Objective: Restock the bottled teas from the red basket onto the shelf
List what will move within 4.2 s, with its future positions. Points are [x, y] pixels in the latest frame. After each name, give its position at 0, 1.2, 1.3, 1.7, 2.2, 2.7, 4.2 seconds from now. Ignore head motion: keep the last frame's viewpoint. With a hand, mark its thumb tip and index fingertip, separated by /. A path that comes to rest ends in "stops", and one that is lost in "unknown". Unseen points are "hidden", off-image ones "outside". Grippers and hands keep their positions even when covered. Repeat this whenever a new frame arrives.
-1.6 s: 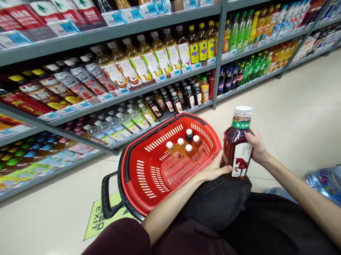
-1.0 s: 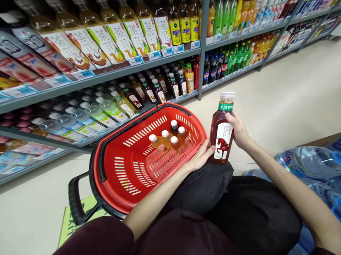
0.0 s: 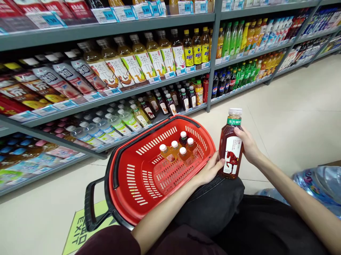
red tea bottle with horse label: [231, 147] [231, 146] [231, 145] [235, 147] [238, 148] [238, 149] [242, 147]
left hand: [226, 159]/[230, 150] [227, 159]/[230, 150] [229, 161]/[229, 150] [237, 180]/[221, 146] [237, 182]/[227, 149] [236, 183]/[227, 153] [230, 173]/[227, 151]
right hand: [233, 128]/[229, 129] [234, 128]/[229, 129] [234, 128]/[230, 129] [239, 131]/[231, 124] [245, 128]/[244, 122] [255, 127]/[247, 123] [254, 128]/[254, 121]

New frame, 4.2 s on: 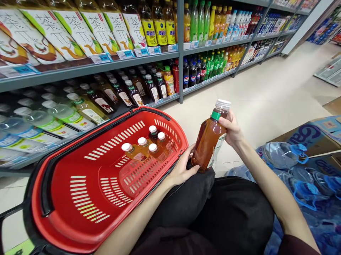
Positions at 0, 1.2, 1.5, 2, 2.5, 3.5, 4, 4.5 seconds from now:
red tea bottle with horse label: [210, 139] [211, 137] [211, 137] [215, 139] [214, 138] [210, 150] hidden outside
left hand: [200, 166]/[198, 144] [206, 167]/[200, 144] [204, 165]/[199, 144] [204, 166]/[200, 145] [196, 155]/[198, 144] [243, 119]/[228, 110] [113, 24]/[88, 11] [75, 52]/[59, 43]
right hand: [218, 119]/[219, 112] [217, 107]/[212, 112] [229, 104]/[213, 109] [224, 110]/[221, 110] [221, 111]/[219, 107] [239, 103]/[214, 101] [186, 153]/[179, 152] [186, 169]/[185, 162]

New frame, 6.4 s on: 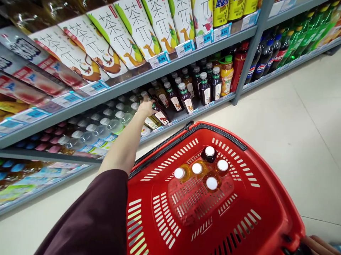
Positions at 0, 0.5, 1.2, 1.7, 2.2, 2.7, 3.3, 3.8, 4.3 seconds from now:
dark tea bottle with camel label: [209, 155] [209, 155] [209, 155] [209, 155] [207, 157] [219, 169] hidden outside outside
left hand: [162, 112]/[158, 105] [162, 111]/[160, 107] [192, 178]/[196, 166] [223, 146]/[219, 144] [216, 137]/[211, 135] [219, 178]/[208, 169] unknown

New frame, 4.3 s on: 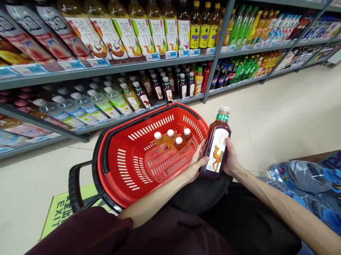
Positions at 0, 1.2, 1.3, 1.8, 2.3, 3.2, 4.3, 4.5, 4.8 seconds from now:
dark tea bottle with camel label: [216, 145] [214, 143] [214, 143] [216, 143] [219, 139] [226, 153] [220, 156] stops
left hand: [209, 157]/[208, 140] [206, 150]/[208, 140] [206, 150]/[208, 140] [213, 161]/[205, 135] [222, 174]/[206, 144] [201, 163]/[223, 168] [207, 167]/[221, 167] [207, 167]/[221, 167] [206, 166]/[223, 170]
right hand: [225, 137]/[210, 140] [224, 134]/[211, 137] [224, 134]/[211, 137] [227, 134]/[211, 137] [234, 134]/[215, 134] [257, 121]/[236, 125] [250, 127]/[240, 132] stops

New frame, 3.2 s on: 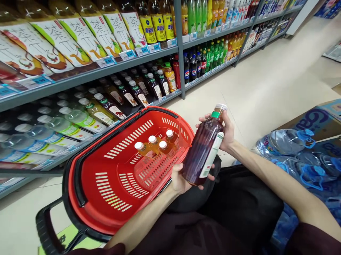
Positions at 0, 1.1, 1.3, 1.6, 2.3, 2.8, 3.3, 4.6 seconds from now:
dark tea bottle with camel label: [204, 147] [200, 151] [200, 151] [200, 150] [206, 146] [211, 156] [211, 156] [209, 158]
left hand: [181, 164]/[205, 162] [192, 165]/[207, 160] [192, 165]/[207, 160] [190, 164]/[207, 163] [202, 189]/[198, 148] [209, 187]/[208, 161] [208, 186]/[208, 162] [205, 191]/[197, 153]
right hand: [223, 108]/[207, 117] [216, 117]/[210, 123] [217, 116]/[210, 123] [217, 116]/[210, 123] [207, 113]/[205, 115] [208, 117]/[203, 123] [208, 116]/[202, 123] [208, 115]/[205, 121]

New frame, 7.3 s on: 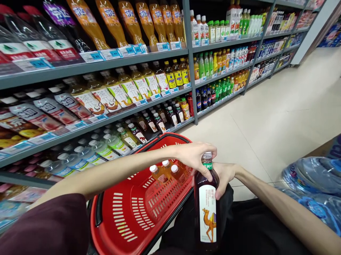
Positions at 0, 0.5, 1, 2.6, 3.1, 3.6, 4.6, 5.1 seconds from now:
dark tea bottle with camel label: [207, 205] [188, 186] [162, 114] [154, 126] stops
left hand: [214, 180]/[210, 162] [181, 197]/[180, 182] [155, 116]/[153, 111] [155, 127]/[154, 125] [149, 125]/[148, 119] [151, 122]/[150, 120] [159, 171]/[158, 169] [157, 165]/[155, 166]
right hand: [218, 206]/[193, 182] [205, 192]/[195, 173] [203, 189]/[195, 175] unknown

